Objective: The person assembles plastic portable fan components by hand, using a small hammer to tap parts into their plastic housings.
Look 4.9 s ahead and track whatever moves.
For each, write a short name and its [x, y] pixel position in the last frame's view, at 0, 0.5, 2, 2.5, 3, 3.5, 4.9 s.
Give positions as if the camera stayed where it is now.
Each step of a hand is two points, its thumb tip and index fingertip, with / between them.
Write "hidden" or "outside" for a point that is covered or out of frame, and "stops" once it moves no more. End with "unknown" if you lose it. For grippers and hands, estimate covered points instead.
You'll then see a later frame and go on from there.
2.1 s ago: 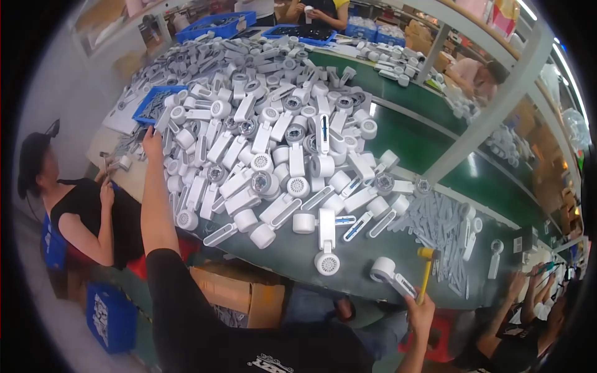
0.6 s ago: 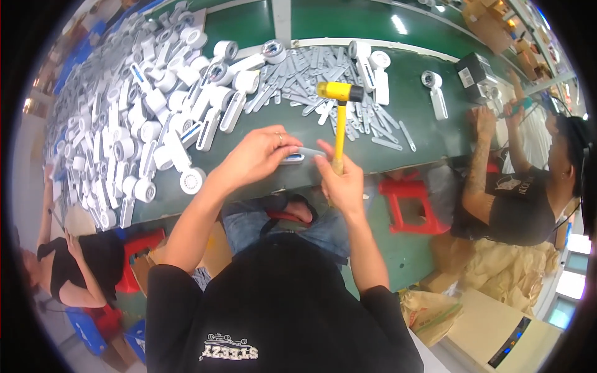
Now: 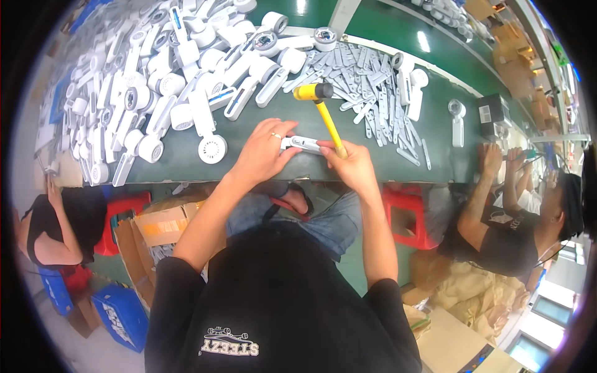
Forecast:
yellow-handled mallet: [326, 119] [340, 114] [370, 167] [346, 155] [330, 154] [458, 122] [298, 148]
white portable fan: [291, 143] [303, 141] [320, 152] [311, 127] [312, 130] [304, 131] hidden
white portable fan: [457, 121] [457, 121] [457, 121] [457, 121] [457, 121] [449, 120] [297, 129]
gray plastic cover strip: [306, 144] [312, 143] [323, 158] [304, 133] [303, 135] [289, 144] hidden
left hand: [295, 149]/[296, 129] [298, 151]/[299, 141] [310, 140]/[325, 139] [286, 153]/[294, 140] [287, 150]/[291, 134] [263, 163]/[269, 147] [155, 109]/[153, 92]
right hand: [323, 147]/[320, 143] [323, 143]/[319, 144] [362, 206]/[367, 186] [347, 202]/[352, 176] [333, 199]/[338, 172] [435, 131]/[438, 135] [336, 161]/[319, 139]

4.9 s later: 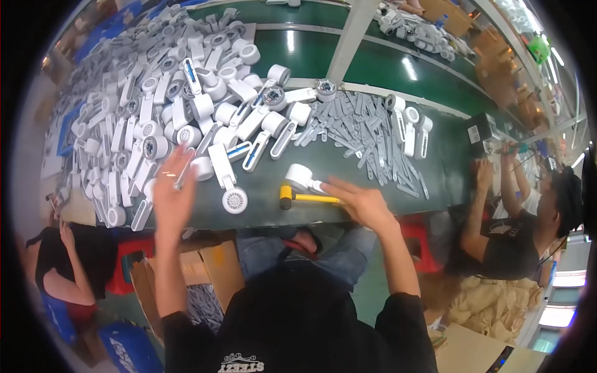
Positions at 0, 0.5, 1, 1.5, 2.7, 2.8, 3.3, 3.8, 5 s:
yellow-handled mallet: [310, 198] [380, 174] [369, 182] [334, 168] [374, 199] [370, 204] [364, 213] [377, 206] [345, 202]
white portable fan: [308, 181] [315, 188] [315, 188] [311, 185] [331, 190] [332, 190] [334, 189] [349, 182] [349, 179]
gray plastic cover strip: hidden hidden [334, 201] [321, 187] [337, 190] [336, 190] [339, 189] [334, 191] [325, 182]
left hand: [177, 164]/[174, 147] [301, 134]/[299, 134] [327, 205]/[325, 196] [315, 191]/[315, 162] [324, 192]/[333, 187] [323, 192]/[333, 187] [324, 190]/[336, 184] [324, 192]/[340, 186] [323, 192]/[316, 156]
right hand: [344, 206]/[328, 188] [365, 193]/[363, 185] [343, 207]/[339, 198] [337, 194]/[334, 186] [375, 227]/[377, 208] [371, 238]/[375, 217] [362, 244]/[368, 221] [375, 241]/[377, 219] [355, 234]/[362, 209]

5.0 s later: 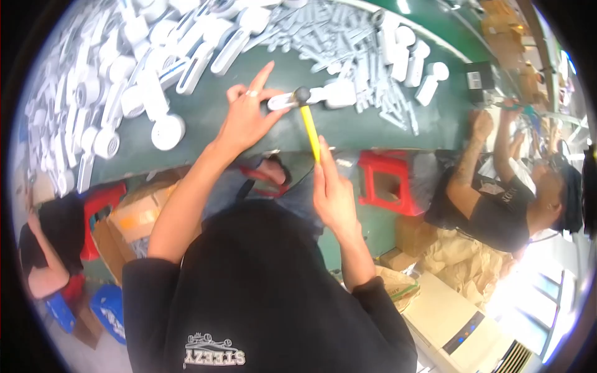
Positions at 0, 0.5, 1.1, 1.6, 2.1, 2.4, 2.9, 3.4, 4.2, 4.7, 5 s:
yellow-handled mallet: [309, 126] [446, 84] [470, 115] [416, 122] [337, 96] [364, 90] [371, 95] [382, 99] [310, 72] [320, 84] [293, 89]
white portable fan: [431, 83] [437, 76] [448, 91] [376, 117] [266, 124] [264, 121] [264, 121] [271, 123] [278, 109] stops
gray plastic cover strip: [285, 101] [300, 100] hidden hidden hidden hidden hidden hidden hidden hidden hidden
gray plastic cover strip: hidden hidden hidden hidden hidden hidden [286, 57] [324, 111] [290, 110] [287, 114] [285, 114]
left hand: [282, 113]/[274, 67] [272, 115]/[283, 101] [33, 136]/[28, 140] unknown
right hand: [320, 168]/[332, 136] [419, 90]/[424, 101] [452, 112]/[441, 116] [397, 149]/[385, 155] [323, 125]/[321, 127] [340, 112]/[337, 105] [341, 117]/[339, 107] [343, 124]/[334, 123] [303, 110]/[301, 104] [302, 116]/[303, 110] [299, 122]/[310, 110]

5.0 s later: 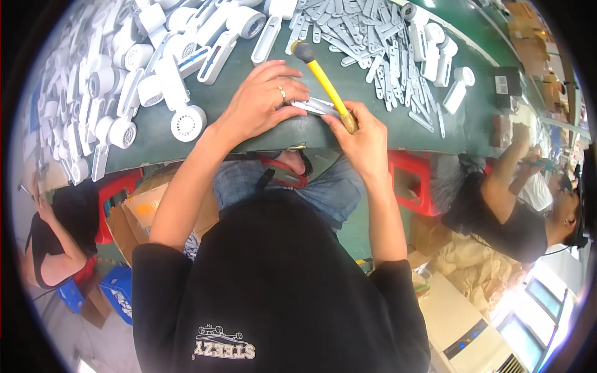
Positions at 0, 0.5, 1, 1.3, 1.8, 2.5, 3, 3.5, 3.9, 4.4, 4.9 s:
yellow-handled mallet: [325, 82] [356, 66] [330, 68] [347, 72] [391, 120] [357, 130] [384, 124] [374, 111] [337, 120] [471, 91] [485, 100]
white portable fan: [306, 104] [311, 102] [310, 100] [313, 101] [320, 101] [320, 101] [336, 85] [337, 86] [340, 93] [337, 91] [96, 76]
white portable fan: [458, 89] [458, 89] [458, 89] [458, 89] [458, 89] [458, 89] [458, 89] [458, 89] [458, 89] [459, 87] [443, 79]
gray plastic cover strip: [316, 107] [320, 105] [320, 103] [323, 104] [331, 104] [330, 104] [319, 87] [322, 86] [308, 92] [322, 91] hidden
left hand: [300, 111]/[303, 98] [302, 110]/[309, 93] [301, 109]/[313, 100] [300, 109]/[315, 101] [304, 107]/[322, 103] [309, 106]/[326, 94] [297, 111]/[314, 88] [301, 99]/[313, 88] [302, 99]/[294, 54] [300, 103]/[314, 85] [94, 130]/[79, 124]
right hand: [330, 117]/[342, 105] [337, 107]/[342, 103] [332, 109]/[336, 100] [331, 105]/[331, 102] [379, 157]/[382, 133] [357, 173]/[365, 149] [375, 179]/[382, 152] [361, 168]/[374, 139] [345, 174]/[352, 143] [445, 101]/[457, 114] [460, 118]/[456, 133]

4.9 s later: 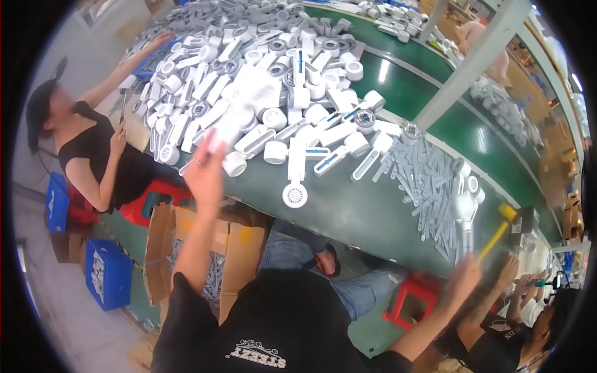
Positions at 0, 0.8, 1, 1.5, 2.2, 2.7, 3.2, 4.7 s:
yellow-handled mallet: [493, 238] [418, 207] [421, 207] [431, 211] [441, 232] [402, 200] [411, 198] [416, 256]
white portable fan: [465, 222] [375, 210] [376, 209] [371, 207] [378, 210] [374, 210] [380, 218] [395, 223]
gray plastic cover strip: hidden hidden hidden hidden [406, 234] [383, 217] [387, 223] [385, 230]
left hand: [224, 146]/[210, 129] [195, 66]/[195, 58] [293, 141]/[300, 124] [371, 160]/[368, 156] [364, 216]/[376, 196] [374, 217]/[384, 205] [374, 220]/[383, 215] [376, 227]/[392, 223]
right hand: [471, 253]/[466, 264] [398, 227]/[393, 226] [400, 229]/[398, 225] [407, 231]/[404, 224] [407, 246]/[400, 245] [392, 226]/[390, 221] [392, 224]/[389, 223] [401, 290]/[408, 273]

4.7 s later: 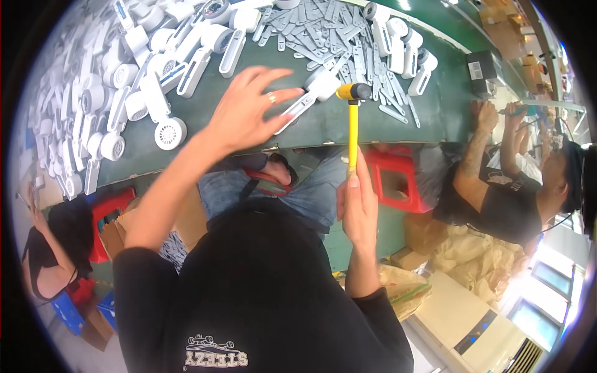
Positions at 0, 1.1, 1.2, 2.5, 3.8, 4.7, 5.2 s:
yellow-handled mallet: [354, 126] [338, 113] [359, 109] [334, 99] [353, 72] [284, 76] [301, 66]
white portable fan: [309, 97] [298, 91] [301, 90] [37, 106] hidden hidden hidden
white portable fan: [422, 72] [422, 72] [422, 72] [286, 113] [253, 113] [265, 110] [270, 109]
gray plastic cover strip: [296, 110] [282, 95] [281, 96] hidden hidden hidden hidden
gray plastic cover strip: hidden hidden hidden hidden [258, 57] [275, 112] [281, 110]
left hand: [283, 112]/[299, 98] [271, 109]/[266, 79] [270, 108]/[265, 78] [41, 116]/[37, 115] [241, 63]/[236, 57] [262, 117]/[259, 99] [265, 116]/[272, 107]
right hand: [353, 176]/[354, 150] [333, 163]/[358, 133] [346, 152]/[378, 127] [321, 130]/[323, 119] [323, 103]/[320, 91] [289, 112]/[288, 109] [291, 108]/[291, 108]

